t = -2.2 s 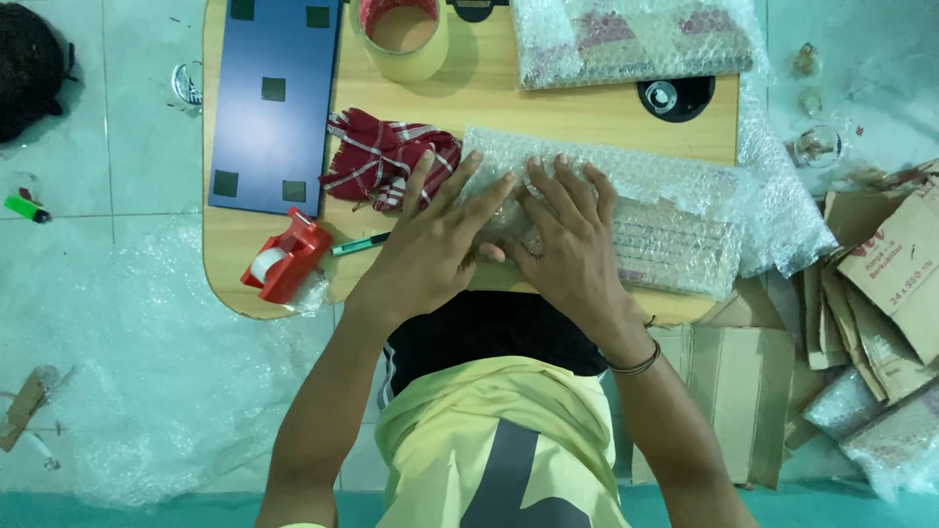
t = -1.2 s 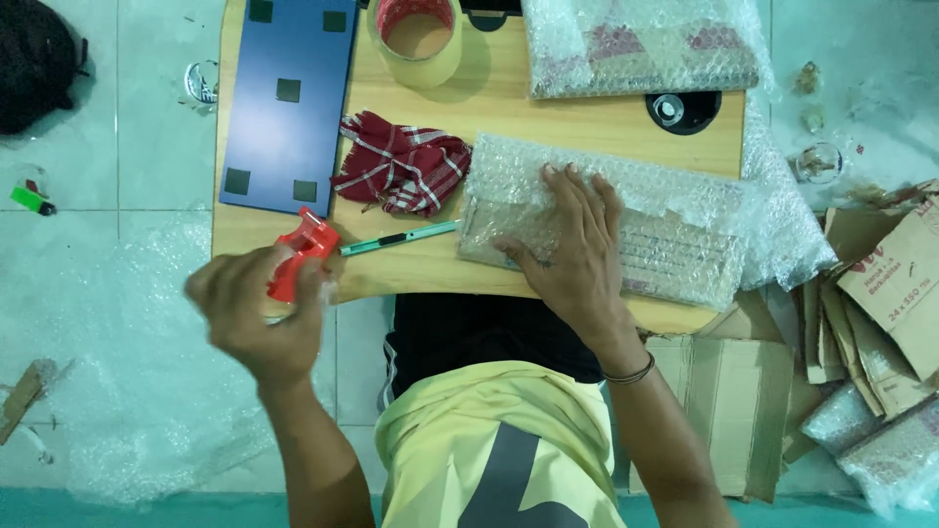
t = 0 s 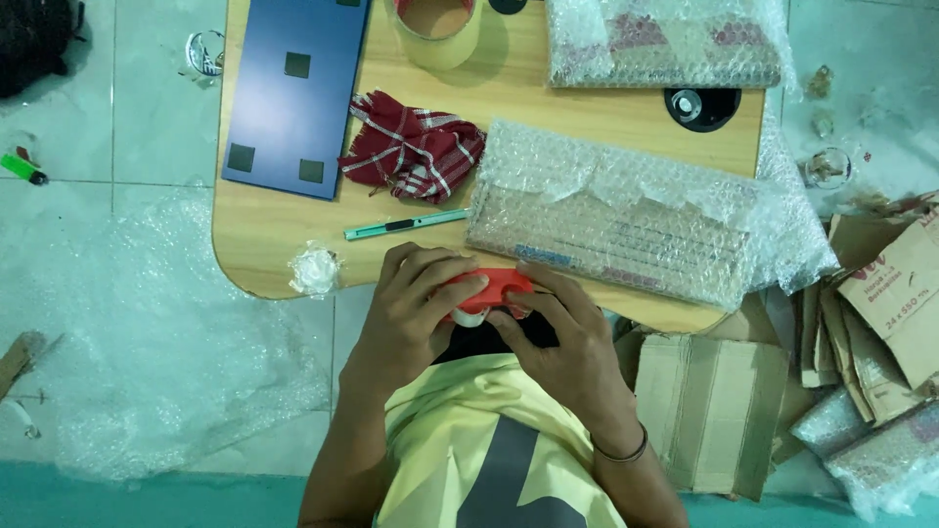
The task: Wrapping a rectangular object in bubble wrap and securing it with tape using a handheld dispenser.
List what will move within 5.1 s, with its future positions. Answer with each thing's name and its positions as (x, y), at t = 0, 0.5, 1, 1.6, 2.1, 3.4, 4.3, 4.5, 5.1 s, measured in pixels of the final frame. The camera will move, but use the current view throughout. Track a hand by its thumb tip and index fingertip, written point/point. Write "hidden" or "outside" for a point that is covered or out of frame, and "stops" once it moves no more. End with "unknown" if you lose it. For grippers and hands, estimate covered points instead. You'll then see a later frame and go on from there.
red tape dispenser: (487, 290) (472, 303) (476, 308) (476, 311) (481, 319) (489, 333) (272, 244) stops
strip of clear tape: hidden hidden hidden hidden hidden hidden (578, 333) (573, 344) (534, 373)
left hand: (473, 291)/(492, 281) (460, 302)/(471, 285) (465, 309)/(477, 291) (463, 311)/(474, 293) (470, 314)/(480, 299) (485, 331)/(492, 313) (298, 259)/(236, 234) (318, 274)/(249, 233) (513, 382)/(528, 375)
right hand: (496, 311)/(512, 298) (514, 336)/(527, 340) (523, 348)/(536, 343) (524, 344)/(528, 340) (520, 351)/(534, 342) (531, 351)/(536, 351) (585, 327)/(578, 321) (581, 351)/(623, 251) (531, 384)/(534, 277)

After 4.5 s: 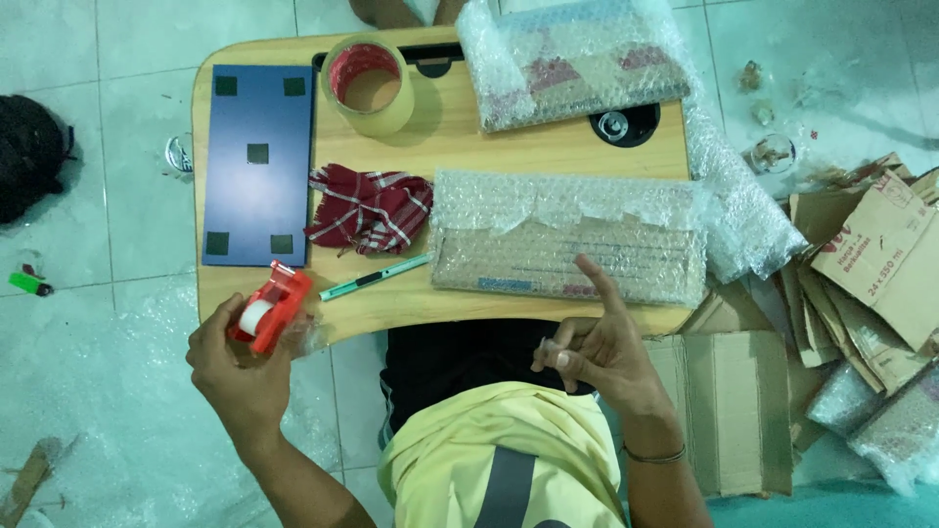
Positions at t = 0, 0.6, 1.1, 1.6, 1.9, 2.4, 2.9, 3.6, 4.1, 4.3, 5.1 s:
red tape dispenser: (271, 307) (265, 308) (265, 308) (265, 308) (265, 308) (265, 308) (265, 308) (265, 308) (265, 308) (265, 308) (253, 314)
strip of clear tape: (550, 351) (515, 383) (493, 391) (531, 237) (563, 215) hidden hidden hidden hidden hidden hidden
left hand: (309, 325)/(241, 298) (495, 395)/(506, 385) (488, 404)/(482, 400) (527, 244)/(529, 243) (562, 216)/(563, 217) (553, 228)/(559, 227) (551, 235)/(560, 235) (537, 268)/(557, 234) (555, 287)/(559, 260) (572, 314)/(588, 257) (287, 323)/(232, 305)
right hand: (557, 355)/(582, 256) (513, 394)/(504, 294) (536, 362)/(512, 304) (563, 270)/(599, 196) (553, 263)/(570, 217) (550, 258)/(569, 215) (553, 260)/(564, 215) (553, 262)/(559, 216) (562, 267)/(561, 214) (562, 266)/(555, 216) (580, 249)/(600, 218)

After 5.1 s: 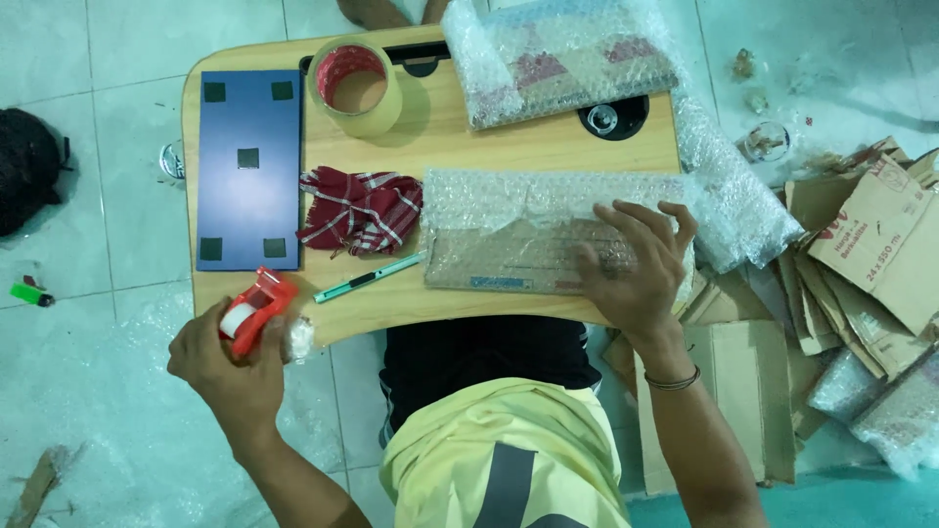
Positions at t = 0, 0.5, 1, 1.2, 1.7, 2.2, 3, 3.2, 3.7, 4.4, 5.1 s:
red tape dispenser: (255, 311) (443, 298) (477, 317) (476, 322) (475, 323) (480, 329) (480, 327) (479, 327) (473, 323) (482, 334) (489, 338)
left hand: (288, 320)/(234, 303) (439, 303)/(430, 280) (458, 342)/(470, 312) (463, 346)/(474, 317) (459, 350)/(471, 316) (472, 338)/(480, 318) (474, 342)/(481, 311) (471, 340)/(478, 312) (471, 334)/(472, 308) (480, 347)/(485, 315) (484, 351)/(489, 320)
right hand: (578, 242)/(598, 211) (489, 349)/(508, 282) (470, 353)/(495, 310) (475, 357)/(496, 320) (487, 356)/(502, 346) (513, 356)/(518, 355) (515, 349)/(520, 349) (518, 353)/(524, 354) (519, 338)/(523, 341) (530, 354)/(540, 357) (534, 361)/(544, 364)

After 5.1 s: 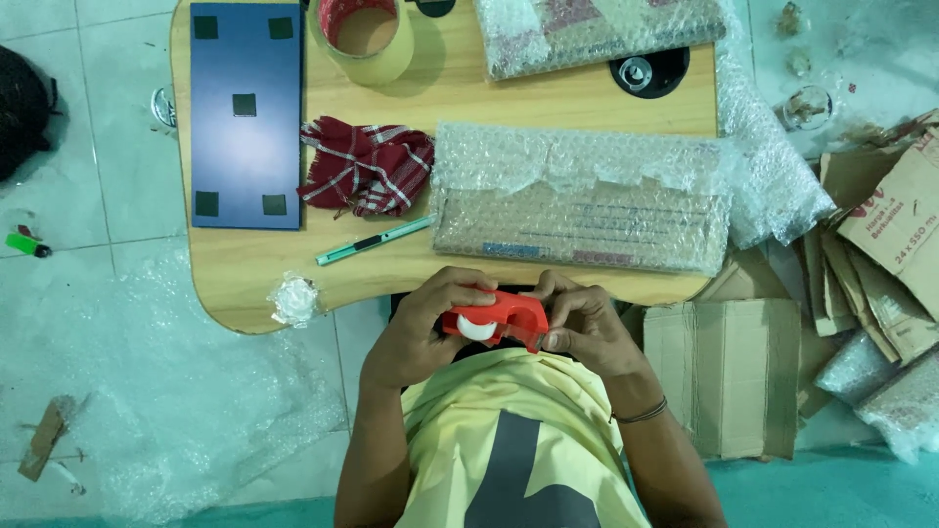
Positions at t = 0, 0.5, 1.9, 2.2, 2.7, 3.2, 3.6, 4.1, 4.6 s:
red tape dispenser: (494, 317) (499, 321) (488, 333) (450, 311) (270, 276) (264, 283) stops
strip of clear tape: hidden hidden hidden (570, 334) (564, 332) (580, 354) (546, 374) hidden hidden
left hand: (489, 329)/(495, 297) (485, 330)/(497, 306) (483, 342)/(490, 314) (461, 328)/(443, 288) (299, 293)/(248, 269) (310, 297)/(221, 268) (533, 398)/(557, 375) (529, 419)/(543, 420) (546, 433)/(550, 432)
right hand: (540, 339)/(550, 341) (546, 341)/(555, 345) (538, 355)/(543, 351) (577, 345)/(563, 343) (568, 341)/(571, 322) (586, 368)/(595, 237) (551, 396)/(532, 263) (578, 382)/(499, 301) (575, 359)/(478, 323)

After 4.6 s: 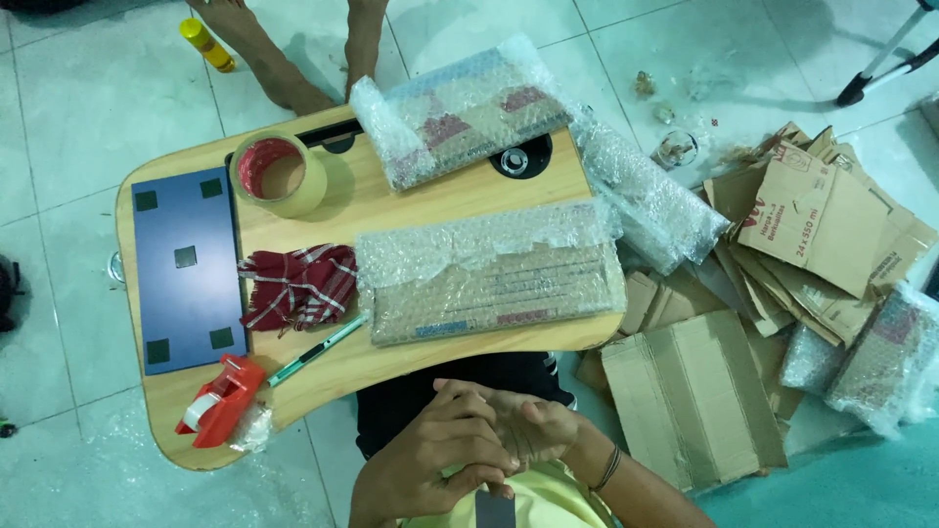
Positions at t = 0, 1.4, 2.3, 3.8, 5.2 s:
left hand: (506, 478)/(508, 475) (508, 309)/(506, 303) (545, 230)/(559, 234) (511, 314)/(548, 291) (243, 424)/(199, 404)
right hand: (528, 401)/(442, 388) (547, 274)/(560, 209) (537, 261)/(556, 241) (533, 248)/(550, 237) (516, 371)/(517, 377)

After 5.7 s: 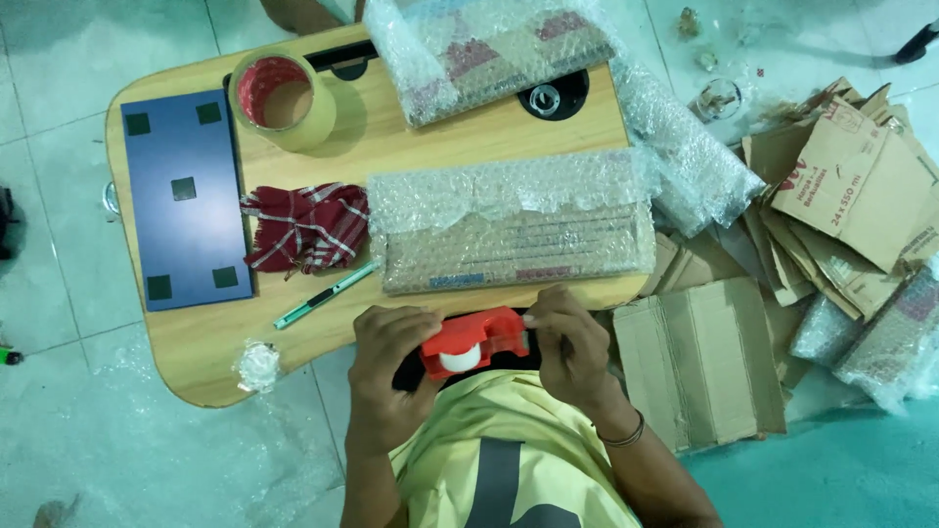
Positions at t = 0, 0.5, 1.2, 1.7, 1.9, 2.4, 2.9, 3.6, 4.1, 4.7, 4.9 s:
left hand: (456, 364)/(438, 326) (446, 359)/(441, 324) (435, 331)/(456, 319) (434, 337)/(439, 318) (437, 340)/(438, 319) (445, 340)/(447, 317) (452, 338)/(456, 312) (444, 331)/(452, 305) (454, 334)/(452, 299) stops
right hand: (535, 322)/(528, 323) (505, 341)/(514, 316) (497, 353)/(506, 349) (515, 352)/(519, 353) (519, 362)/(522, 359) (522, 358)/(526, 359) (530, 356)/(533, 356) (526, 359)/(531, 358) (531, 349)/(535, 351) stops

